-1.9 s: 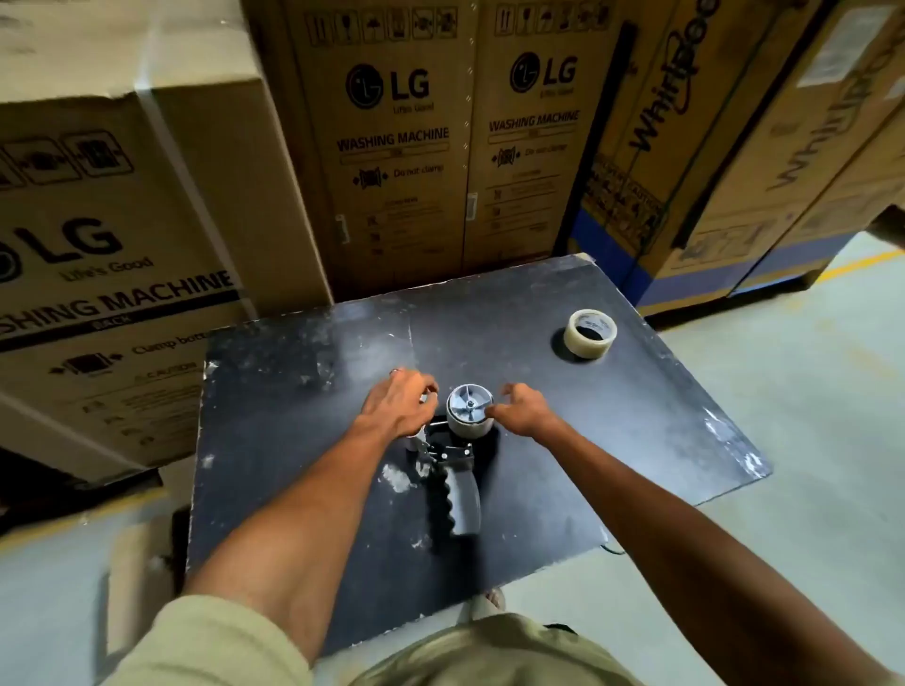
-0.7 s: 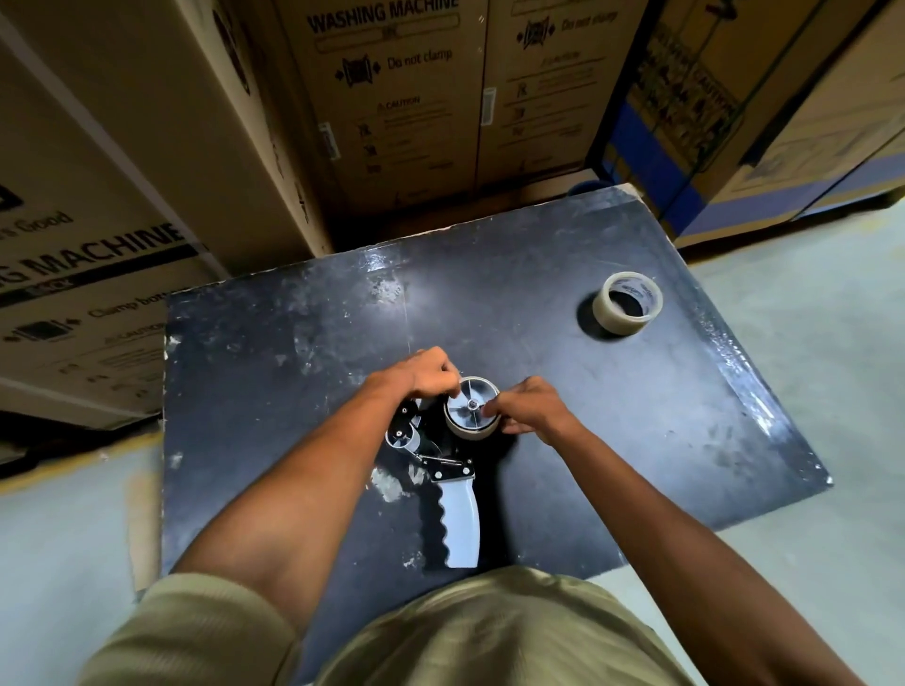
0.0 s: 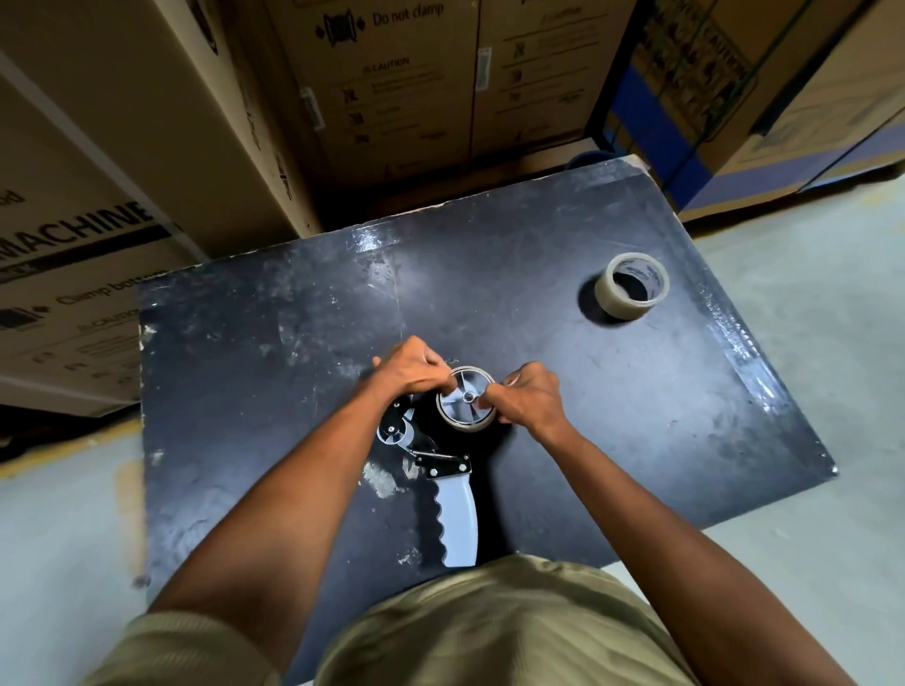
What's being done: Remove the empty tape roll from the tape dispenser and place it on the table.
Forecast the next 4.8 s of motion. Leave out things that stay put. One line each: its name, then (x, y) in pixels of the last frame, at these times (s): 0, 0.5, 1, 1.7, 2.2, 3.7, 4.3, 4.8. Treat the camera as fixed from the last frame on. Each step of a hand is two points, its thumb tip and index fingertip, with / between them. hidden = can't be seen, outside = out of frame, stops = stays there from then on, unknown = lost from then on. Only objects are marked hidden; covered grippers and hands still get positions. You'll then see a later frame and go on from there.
empty tape core with red lining: (467, 397) (468, 397) (464, 399) (467, 397) (467, 399) (517, 381) (690, 376) (727, 370)
left hand: (454, 389)/(458, 382) (453, 381)/(448, 375) (463, 438)/(447, 397) (455, 419)/(440, 399) (454, 420)/(434, 399) (459, 430)/(458, 383) (465, 429)/(455, 394) (471, 433)/(457, 390)
right hand: (480, 399)/(501, 411) (478, 403)/(502, 406) (461, 413)/(473, 376) (455, 433)/(480, 382) (454, 433)/(470, 375) (494, 413)/(525, 355) (646, 385)/(698, 368) (680, 378)/(734, 369)

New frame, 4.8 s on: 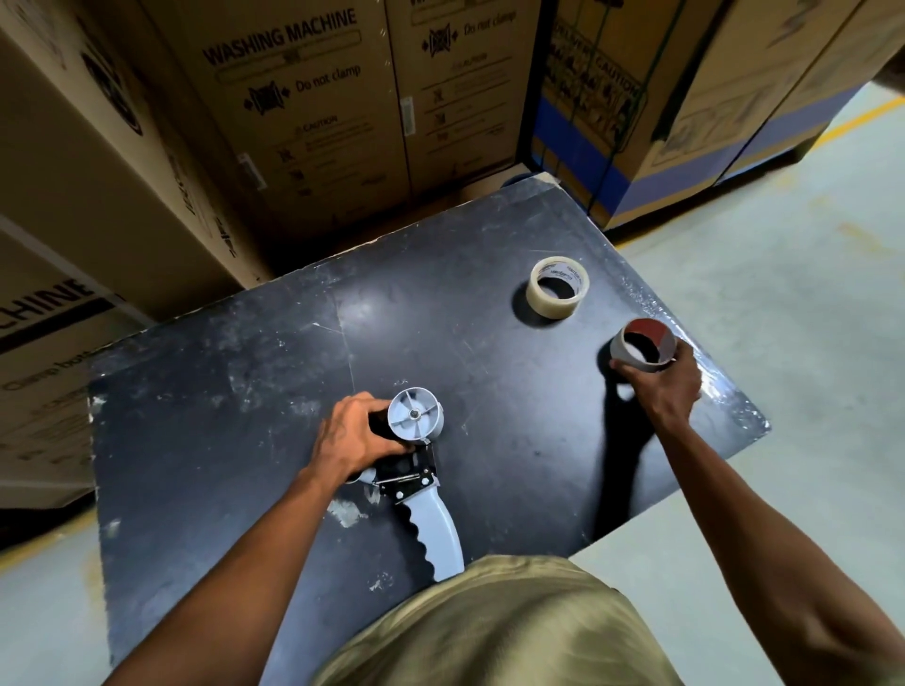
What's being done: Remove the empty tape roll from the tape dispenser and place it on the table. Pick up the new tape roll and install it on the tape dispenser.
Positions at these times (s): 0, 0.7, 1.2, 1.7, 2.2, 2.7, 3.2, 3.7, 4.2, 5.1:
tape dispenser with gray handle: (404, 471) (402, 463) (403, 441) (397, 429) (397, 344) (404, 338) stops
left hand: (421, 446)/(406, 409) (413, 438)/(394, 408) (410, 417)/(390, 388) (337, 394)/(314, 379) (344, 366)/(381, 372) (356, 328)/(384, 356) (369, 325)/(388, 353) (370, 333)/(388, 358) (364, 345)/(385, 373) (350, 383)/(383, 387)
right hand: (612, 364)/(659, 348) (523, 406)/(561, 369) (416, 491)/(442, 492) (401, 472)/(406, 473) (392, 390)/(405, 398) (395, 382)/(410, 391) (401, 372)/(415, 387) (401, 372)/(413, 385) (392, 375)/(401, 388) (407, 391)/(412, 400)

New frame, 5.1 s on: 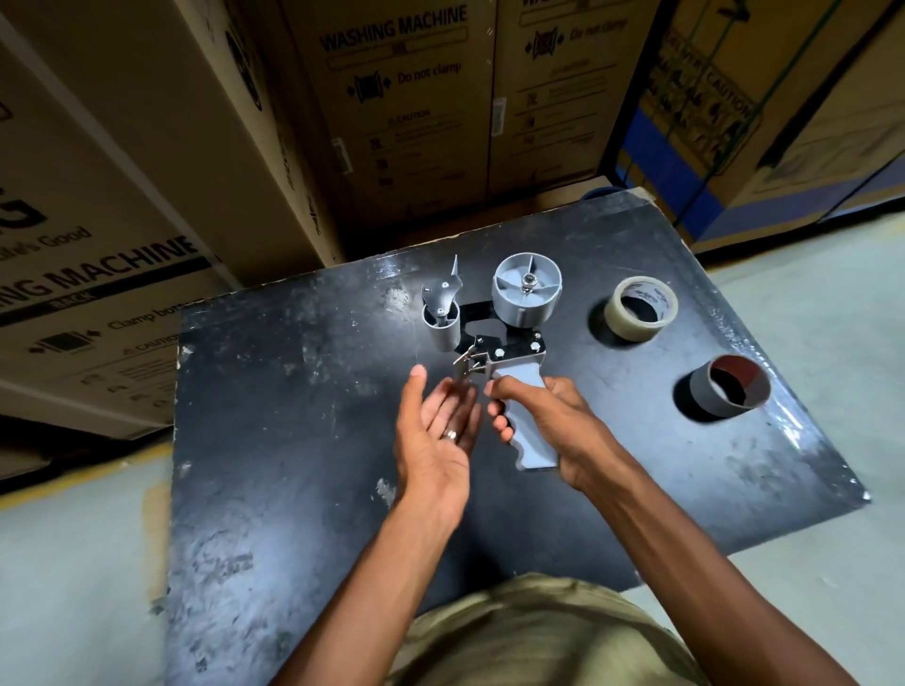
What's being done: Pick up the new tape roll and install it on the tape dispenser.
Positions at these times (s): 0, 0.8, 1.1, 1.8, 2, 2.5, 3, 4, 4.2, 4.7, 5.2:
tape dispenser with gray handle: (505, 342) (481, 409) stops
full roll of clear tape: (641, 308) (641, 308) (641, 308) (642, 303) (643, 303) (565, 305) (516, 335) (509, 349) (510, 356) (509, 362) (509, 370)
left hand: (430, 374)/(459, 383) (392, 440)/(408, 429) (400, 437)/(413, 430) (445, 384)/(464, 382) (464, 376)/(482, 376) (515, 352)/(517, 349) (513, 351)/(520, 351) (488, 332)/(501, 337) (493, 334)/(503, 341) (487, 331)/(497, 345) (451, 330)/(479, 339)
right hand: (487, 392)/(491, 402) (474, 450)/(479, 459) (475, 448)/(480, 456) (615, 337)/(622, 325) (625, 337)/(631, 317) (568, 322)/(561, 318) (530, 325)/(516, 335) (524, 328)/(514, 331) (525, 320)/(513, 330) (518, 311)/(508, 343) (508, 372)/(501, 340)

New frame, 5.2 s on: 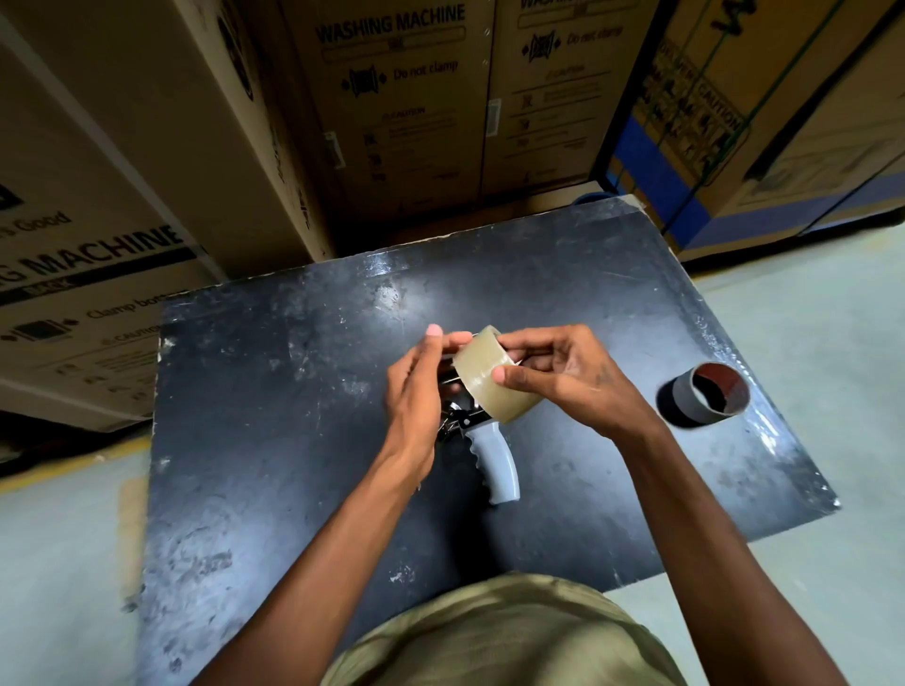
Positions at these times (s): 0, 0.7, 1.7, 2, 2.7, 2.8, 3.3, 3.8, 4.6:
full roll of clear tape: (496, 373) (500, 386) (494, 396) (496, 395) (493, 375) (493, 374) (496, 380) (494, 382) (502, 377)
left hand: (440, 331)/(467, 341) (467, 347)/(465, 359) (462, 361)/(465, 363) (465, 356)/(472, 367) (485, 371)/(469, 337) (488, 369)/(474, 339) (481, 369)/(476, 351) (470, 361)/(471, 361) (462, 349)/(465, 356)
right hand: (496, 375)/(490, 343) (497, 395)/(487, 355) (491, 400)/(477, 369) (496, 401)/(482, 365) (501, 387)/(491, 349) (497, 387)/(490, 349) (498, 394)/(490, 356) (499, 396)/(490, 355) (516, 373)/(496, 355)

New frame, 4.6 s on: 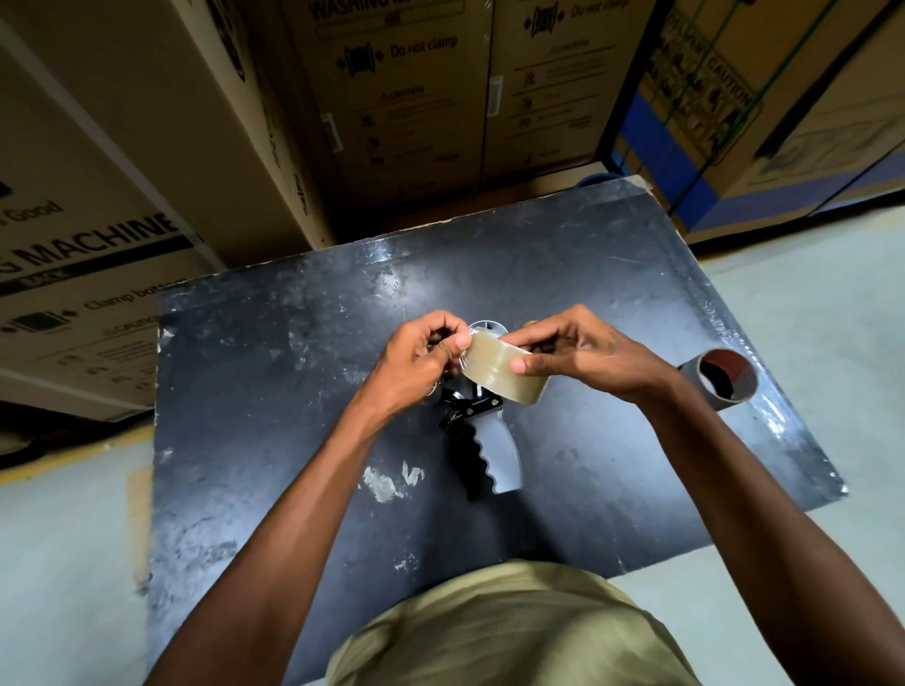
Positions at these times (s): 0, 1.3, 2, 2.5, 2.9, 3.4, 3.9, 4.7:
full roll of clear tape: (505, 366) (486, 328) (488, 335) (490, 336) stops
left hand: (464, 338)/(467, 345) (451, 376)/(461, 354) (456, 312)/(457, 307) (462, 328)/(466, 304) (462, 330)/(465, 306) (460, 339)/(459, 315) stops
right hand: (520, 362)/(499, 344) (516, 361)/(490, 349) (494, 368)/(483, 335) (497, 366)/(506, 313) (499, 370)/(502, 322) (489, 369)/(506, 320) (492, 371)/(504, 326) (501, 366)/(508, 328)

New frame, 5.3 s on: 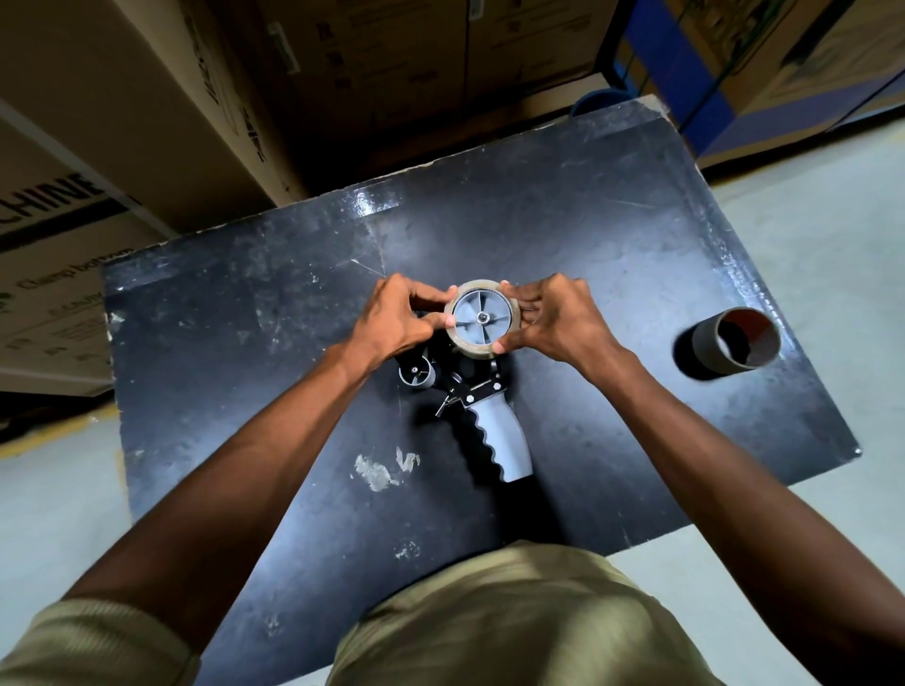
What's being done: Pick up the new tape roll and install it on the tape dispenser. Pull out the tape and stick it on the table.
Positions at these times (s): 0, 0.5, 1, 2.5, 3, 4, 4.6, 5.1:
left hand: (449, 320)/(447, 291) (451, 320)/(449, 291) (449, 321)/(446, 294) (472, 362)/(453, 354) (457, 360)/(450, 358) (453, 374)/(444, 376) (446, 384)/(437, 388) (439, 397)/(430, 403)
right hand: (491, 357)/(508, 302) (487, 350)/(504, 298) (492, 356)/(507, 300) (507, 387)/(532, 342) (462, 427)/(502, 364) (464, 420)/(501, 360) (462, 418)/(493, 400) (463, 417)/(495, 400)

